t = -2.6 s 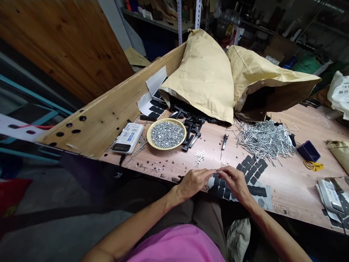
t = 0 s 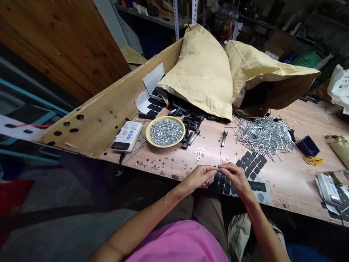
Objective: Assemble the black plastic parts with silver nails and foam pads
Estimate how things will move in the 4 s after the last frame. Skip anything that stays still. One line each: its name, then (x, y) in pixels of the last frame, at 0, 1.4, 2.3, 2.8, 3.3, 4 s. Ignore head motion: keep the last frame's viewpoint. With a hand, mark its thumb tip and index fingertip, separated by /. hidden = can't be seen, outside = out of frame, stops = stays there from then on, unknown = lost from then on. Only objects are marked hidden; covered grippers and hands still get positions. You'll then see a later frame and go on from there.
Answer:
black plastic part with silver nail: (210, 173) (213, 177) (201, 174) hidden hidden (217, 164)
left hand: (220, 171)/(222, 173) (217, 176)/(220, 179) (211, 159)/(215, 160) (217, 173)/(229, 161) (204, 170)/(208, 161) (132, 137)/(131, 130)
right hand: (219, 169)/(217, 168) (222, 178)/(217, 177) (227, 163)/(226, 165) (211, 163)/(197, 166) unknown

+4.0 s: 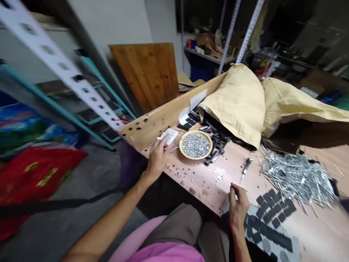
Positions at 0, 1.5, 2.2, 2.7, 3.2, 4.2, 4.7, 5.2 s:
black plastic part with silver nail: (236, 195) hidden (266, 209) (258, 227) (257, 226) (253, 216) hidden hidden
left hand: (171, 145)/(172, 139) (268, 190)/(275, 192) (270, 213)/(270, 207) (263, 235)/(264, 230) (258, 229)/(261, 230) (258, 221)/(262, 221) (237, 185)/(236, 183) (220, 182)/(221, 180)
right hand: (233, 187)/(231, 185) (281, 199)/(285, 203) (272, 212)/(274, 211) (267, 231)/(262, 227) (268, 231)/(260, 228) (263, 218)/(260, 211) (256, 201)/(252, 199) (227, 183)/(223, 184)

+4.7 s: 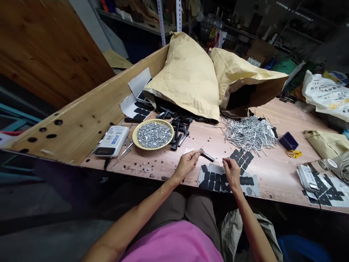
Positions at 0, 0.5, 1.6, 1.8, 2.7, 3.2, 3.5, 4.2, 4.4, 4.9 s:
black plastic part with silver nail: hidden hidden (197, 162) (197, 163) (200, 173) (201, 174) (202, 175) (202, 173) (201, 176) (204, 175)
left hand: (202, 153)/(204, 152) (186, 156)/(190, 155) (198, 161)/(202, 159) (198, 164)/(204, 161) (203, 174)/(208, 174) (204, 174)/(209, 173) (204, 175)/(210, 174) (203, 172)/(207, 173) (205, 174)/(209, 179) (205, 176)/(210, 174)
right hand: (223, 160)/(221, 160) (199, 156)/(196, 158) (202, 158)/(205, 157) (203, 161)/(202, 160) (206, 170)/(202, 170) (209, 171)/(206, 172) (211, 175)/(207, 174) (209, 171)/(208, 172) (211, 175)/(206, 174) (210, 172)/(210, 176)

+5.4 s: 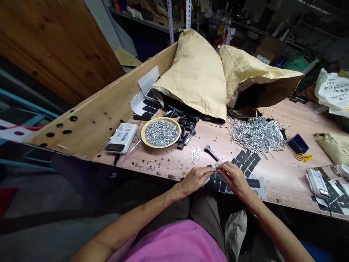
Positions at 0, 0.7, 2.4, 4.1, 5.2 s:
black plastic part with silver nail: (210, 172) (223, 217) (212, 208) hidden hidden
left hand: (213, 172)/(218, 171) (233, 192)/(233, 194) (192, 166)/(195, 161) (216, 156)/(218, 155) (186, 148)/(182, 148)
right hand: (218, 170)/(215, 169) (227, 200)/(217, 196) (218, 198)/(217, 205) (258, 233)/(259, 233) (202, 144)/(206, 143)

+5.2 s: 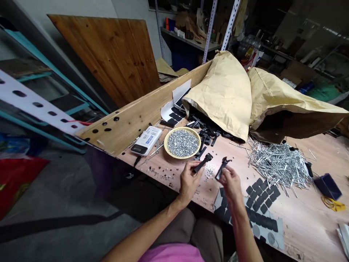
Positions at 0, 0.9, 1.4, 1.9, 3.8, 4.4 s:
bunch of black plastic parts: (202, 164) (194, 176) (193, 174) (202, 168) (221, 163) (213, 170)
left hand: (205, 168)/(200, 166) (205, 173)/(204, 180) (203, 171)/(203, 170) (208, 167)/(210, 163) (230, 167)/(226, 162) (224, 174)/(221, 168)
right hand: (220, 166)/(223, 164) (209, 175)/(203, 172) (207, 154)/(204, 154) (211, 171)/(210, 169) (245, 155)/(243, 156) unknown

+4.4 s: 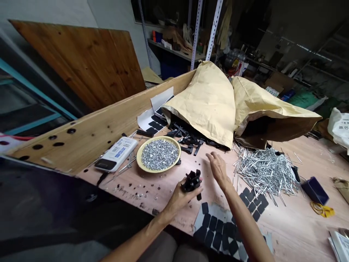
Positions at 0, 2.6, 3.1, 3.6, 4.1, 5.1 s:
bunch of black plastic parts: (191, 182) hidden (209, 195) (208, 205) (207, 189) (210, 195)
silver nail: hidden (219, 167) (224, 187) hidden hidden hidden

